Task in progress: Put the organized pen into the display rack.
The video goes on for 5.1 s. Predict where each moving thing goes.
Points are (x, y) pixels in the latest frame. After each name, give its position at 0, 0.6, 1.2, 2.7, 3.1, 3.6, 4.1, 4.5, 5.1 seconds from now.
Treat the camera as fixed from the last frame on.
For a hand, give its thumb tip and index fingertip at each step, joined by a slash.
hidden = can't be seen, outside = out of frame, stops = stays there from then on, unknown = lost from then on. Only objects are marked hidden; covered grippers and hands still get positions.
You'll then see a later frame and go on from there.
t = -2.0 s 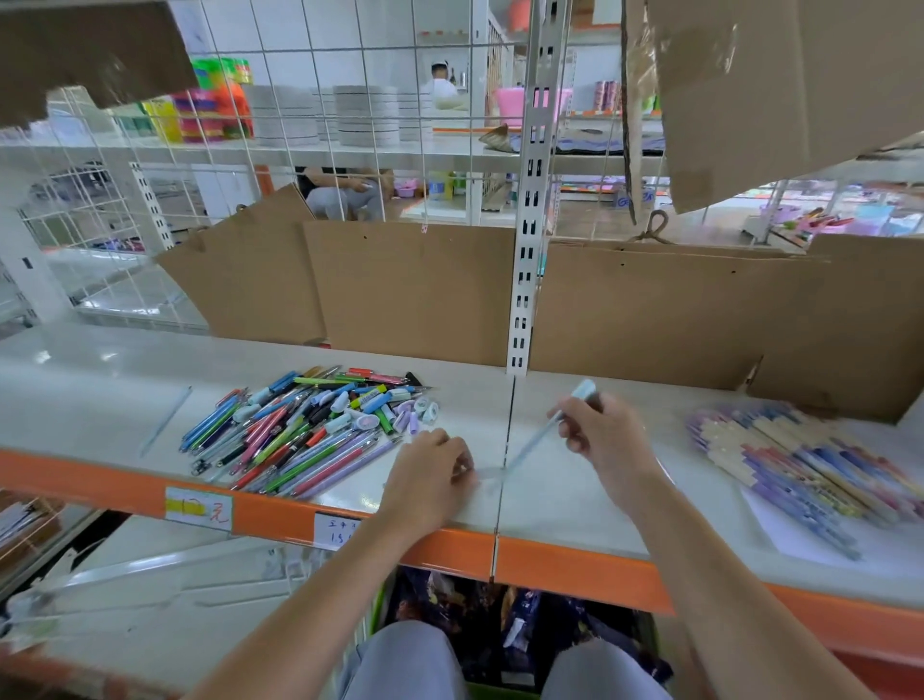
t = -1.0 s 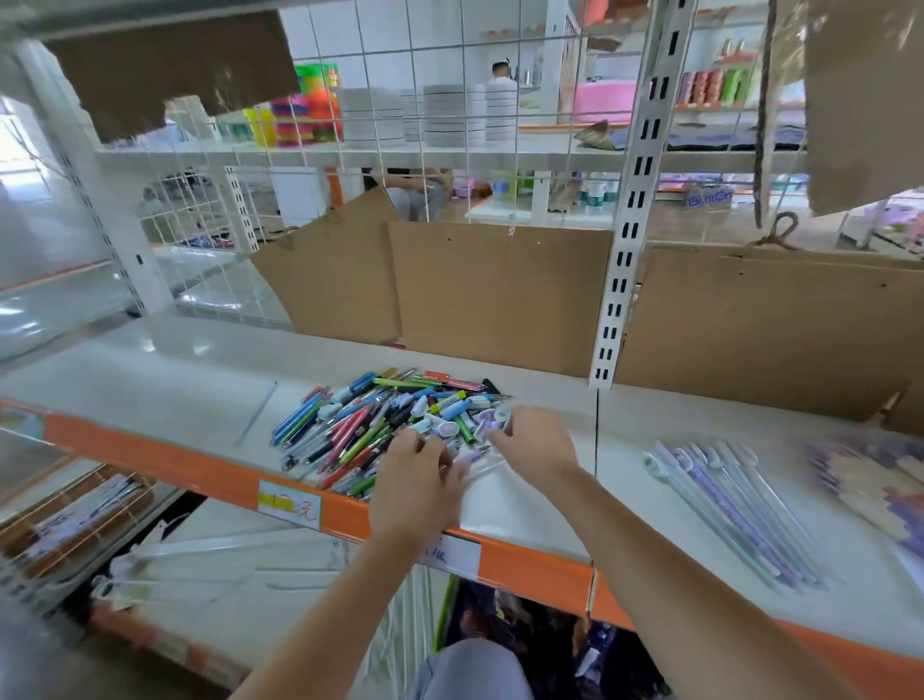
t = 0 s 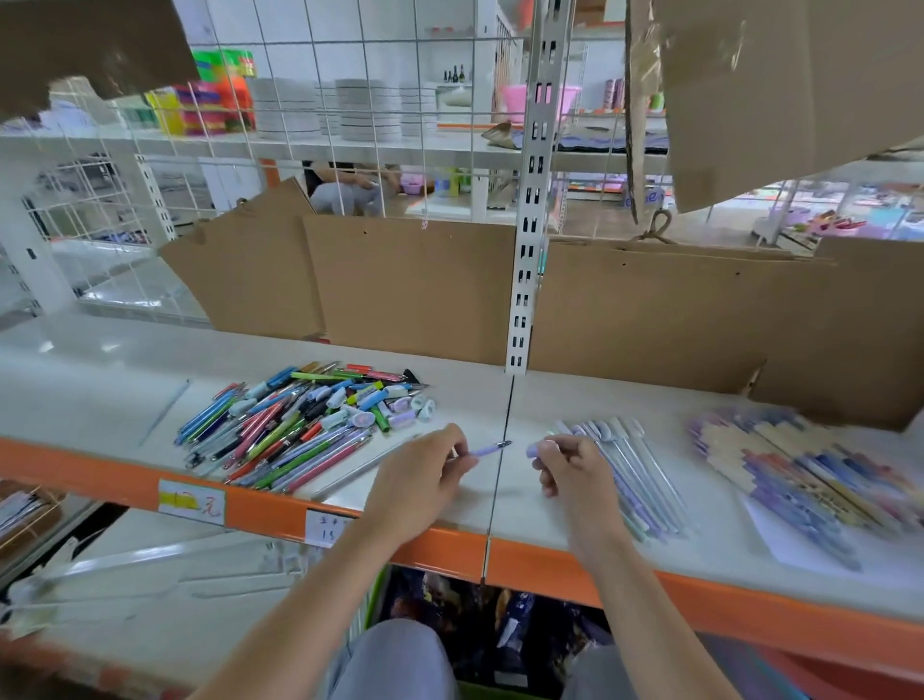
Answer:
lavender pen: (465, 456) (463, 470) (461, 447) (588, 487) stops
lavender pen cap: (537, 449) (520, 457) (499, 426) (554, 435) stops
left hand: (472, 449)/(461, 456) (478, 463)/(472, 470) (460, 442)/(457, 470) (334, 435)/(323, 433) (337, 440)/(334, 420) (352, 437)/(339, 429) (417, 430)/(404, 434) (401, 434)/(394, 435) (405, 440)/(402, 440)
right hand: (542, 445)/(536, 444) (516, 453)/(508, 454) (488, 427)/(480, 416) (472, 460)/(459, 459) (472, 458)/(459, 456) (471, 457)/(459, 457) (474, 459)/(461, 460) (467, 420)/(453, 419) (484, 462)/(489, 462)

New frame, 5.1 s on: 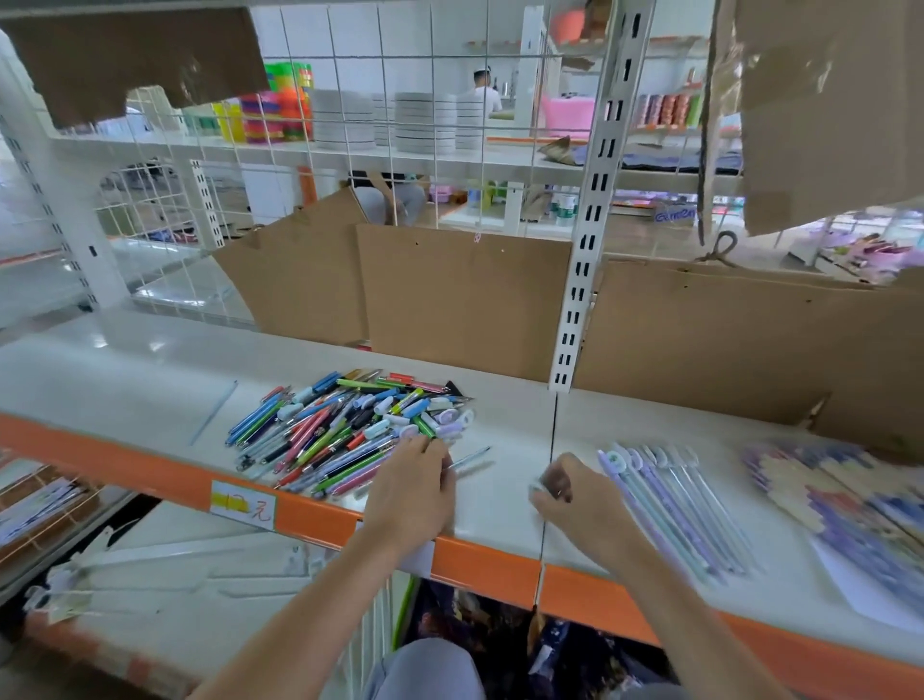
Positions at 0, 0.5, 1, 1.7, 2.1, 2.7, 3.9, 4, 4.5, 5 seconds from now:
pale blue pen: (440, 473) (517, 481) (523, 488) (574, 487) (590, 497) (614, 513) stops
pale blue pen cap: (539, 486) (580, 469) (559, 478) (543, 425) (556, 436) (576, 452) hidden hidden hidden hidden
lavender pen cap: hidden hidden hidden hidden hidden (475, 427) (572, 469) (562, 469) (569, 464) (558, 468)
left hand: (453, 456)/(449, 454) (518, 476)/(514, 488) (514, 482)/(510, 498) (492, 456)/(487, 467) (419, 447)/(405, 448) (388, 448)/(387, 439) (508, 460)/(496, 466) (504, 461)/(494, 468) (518, 470)/(512, 467) (513, 472)/(512, 468)
right hand: (533, 483)/(539, 483) (584, 456)/(571, 465) (558, 467)/(547, 478) (540, 431)/(544, 428) (563, 448)/(545, 437) (466, 423)/(475, 438) (569, 463)/(562, 467) (566, 462)/(556, 466) (573, 457)/(564, 458) (560, 463)/(549, 463)

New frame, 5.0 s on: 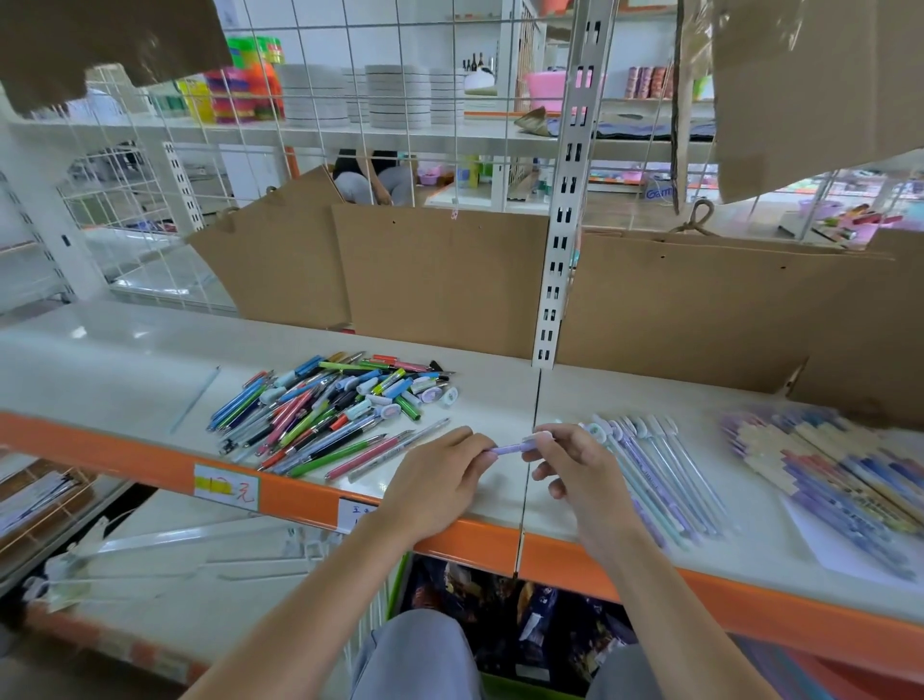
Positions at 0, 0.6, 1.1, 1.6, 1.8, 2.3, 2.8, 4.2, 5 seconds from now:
lavender pen: (491, 452) (475, 436) (531, 433) (596, 478) (596, 478) (596, 478) (596, 478) hidden hidden
lavender pen cap: (537, 440) (514, 417) (556, 379) (561, 425) (561, 425) (561, 425) (561, 425) hidden hidden
mint green pen cap: hidden hidden hidden hidden hidden (449, 396) (449, 396) (472, 401) (483, 410)
left hand: (494, 446)/(494, 442) (479, 433)/(472, 455) (475, 424)/(463, 453) (473, 438)/(463, 446) (459, 436)/(455, 442) (334, 418)/(337, 430) (337, 425)/(341, 428) (413, 430)/(409, 435) (374, 424)/(392, 412)
right hand: (539, 436)/(529, 436) (510, 410)/(498, 424) (536, 400)/(531, 421) (521, 442)/(512, 429) (485, 452)/(484, 445) (491, 451)/(486, 446) (492, 453)/(485, 448) (474, 395)/(473, 393) (485, 402)/(488, 403)

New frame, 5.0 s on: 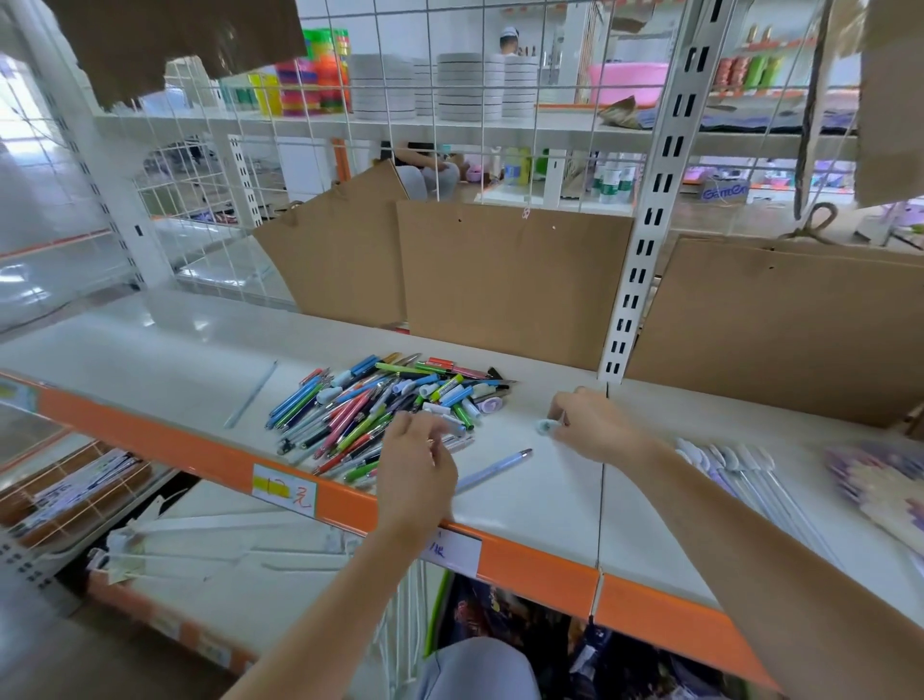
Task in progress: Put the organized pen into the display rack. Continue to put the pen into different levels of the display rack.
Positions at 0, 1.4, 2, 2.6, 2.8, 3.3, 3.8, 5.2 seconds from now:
whitish gray pen: hidden (424, 467) (430, 449) (539, 459) (547, 465) (561, 478) (593, 464) hidden
whitish pen cap: hidden (441, 403) (564, 489) (601, 468) (617, 463) (608, 468) (590, 399) hidden
left hand: (434, 434)/(454, 424) (451, 452)/(444, 447) (444, 443)/(436, 440) (554, 452)/(547, 454) (550, 463)/(546, 461) (551, 475)/(551, 486) (520, 435)/(516, 459) (439, 423)/(432, 433)
right hand: (550, 417)/(551, 417) (445, 393)/(451, 402) (563, 484)/(566, 475) (595, 466)/(589, 469) (621, 462)/(605, 460) (602, 462)/(590, 467) (577, 404)/(591, 400) (482, 399)/(472, 402)

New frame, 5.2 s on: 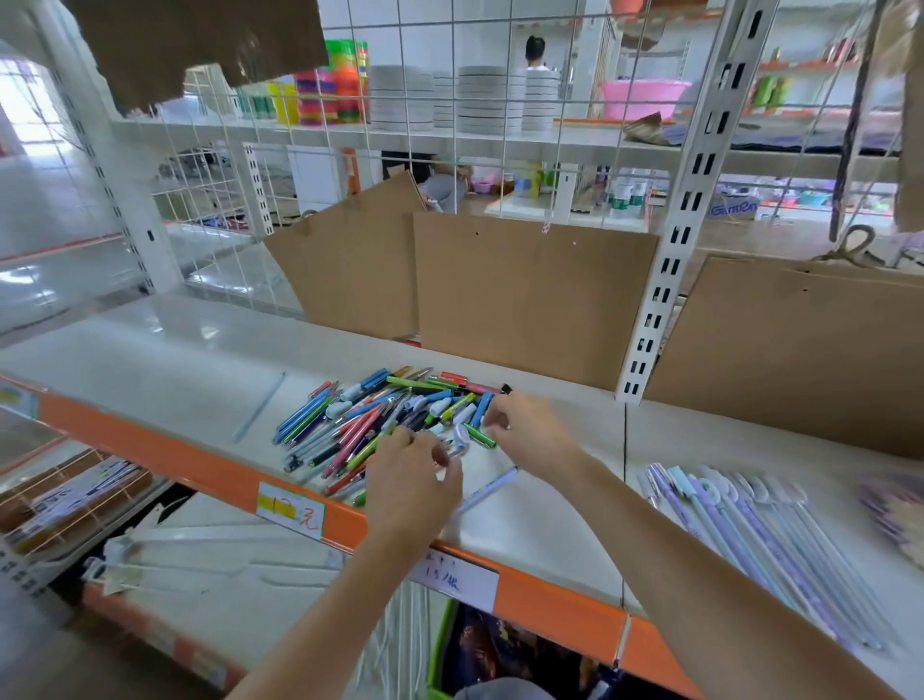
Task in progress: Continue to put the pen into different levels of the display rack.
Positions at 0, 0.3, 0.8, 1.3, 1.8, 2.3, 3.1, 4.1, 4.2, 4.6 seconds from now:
periwinkle blue pen: (476, 497) (476, 497) (476, 497) (512, 513) (546, 504) (566, 499) (565, 500) (562, 506) (566, 511) (581, 512)
periwinkle blue pen cap: hidden hidden (486, 436) (546, 502) (574, 525) (625, 495) (649, 502) (633, 515) (630, 519) (626, 496)
left hand: (453, 444)/(446, 453) (418, 465)/(408, 453) (466, 465)/(461, 458) (499, 487)/(491, 487) (526, 485)/(511, 480) (540, 487)/(542, 490) (547, 490)/(555, 496) (552, 499)/(561, 495) (552, 503)/(561, 500) (562, 500)/(560, 503)
right hand: (497, 418)/(487, 421) (475, 422)/(447, 422) (491, 437)/(480, 432) (523, 465)/(529, 454) (575, 507)/(576, 492) (614, 491)/(617, 497) (620, 499)/(617, 509) (618, 498)/(603, 487) (611, 501)/(597, 485) (616, 490)/(599, 499)

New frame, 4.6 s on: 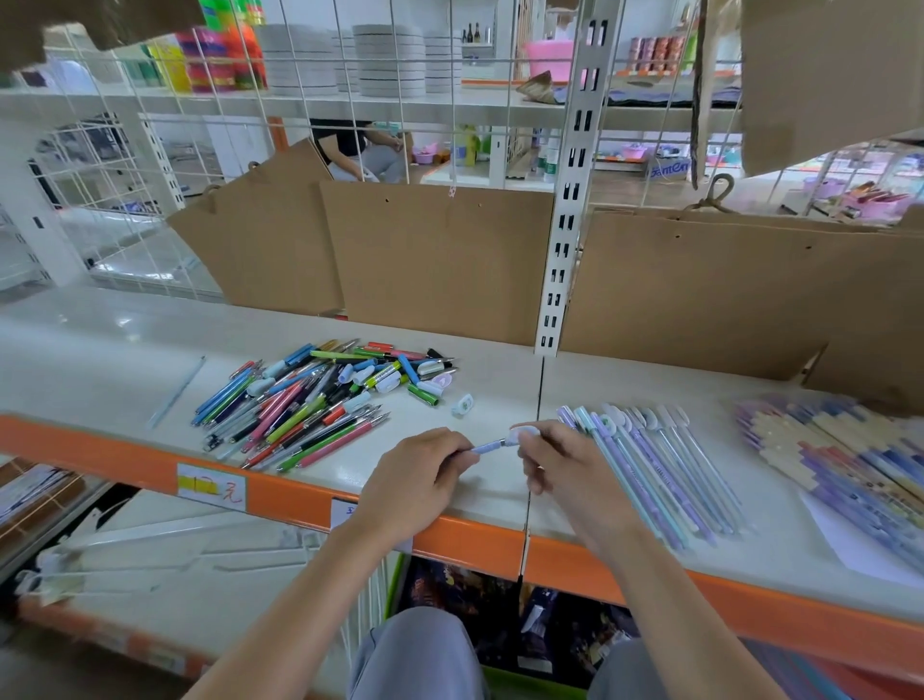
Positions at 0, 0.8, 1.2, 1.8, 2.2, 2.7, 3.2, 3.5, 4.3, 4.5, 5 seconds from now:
periwinkle blue pen: (479, 450) (556, 446) (606, 458) (687, 478) stops
mint green pen cap: (462, 406) (462, 406) (462, 406) (462, 406) (462, 406) (462, 406) (462, 406) (462, 406) (462, 406) (451, 408) (492, 430)
periwinkle blue pen cap: (523, 433) (535, 418) (584, 419) (661, 421) stops
bunch of pastel pens: (654, 472) (664, 462) (755, 463) (733, 465) stops
left hand: (473, 445)/(475, 450) (502, 439)/(499, 426) (501, 445)/(497, 432) (360, 429)/(364, 417) (347, 422)/(335, 407) (343, 426)/(334, 417) (345, 428)/(331, 407) (363, 423)/(346, 415) (330, 367)/(298, 364) (316, 372)/(306, 377) (363, 416)/(374, 414)
right hand: (519, 431)/(505, 440) (556, 433)/(550, 420) (671, 436)/(663, 425) (479, 442)/(475, 433) (480, 438)/(475, 427) (482, 437)/(474, 426) (486, 438)/(472, 422) (481, 435)/(473, 430) (396, 425)/(375, 415) (439, 401)/(423, 397) (492, 420)/(497, 427)

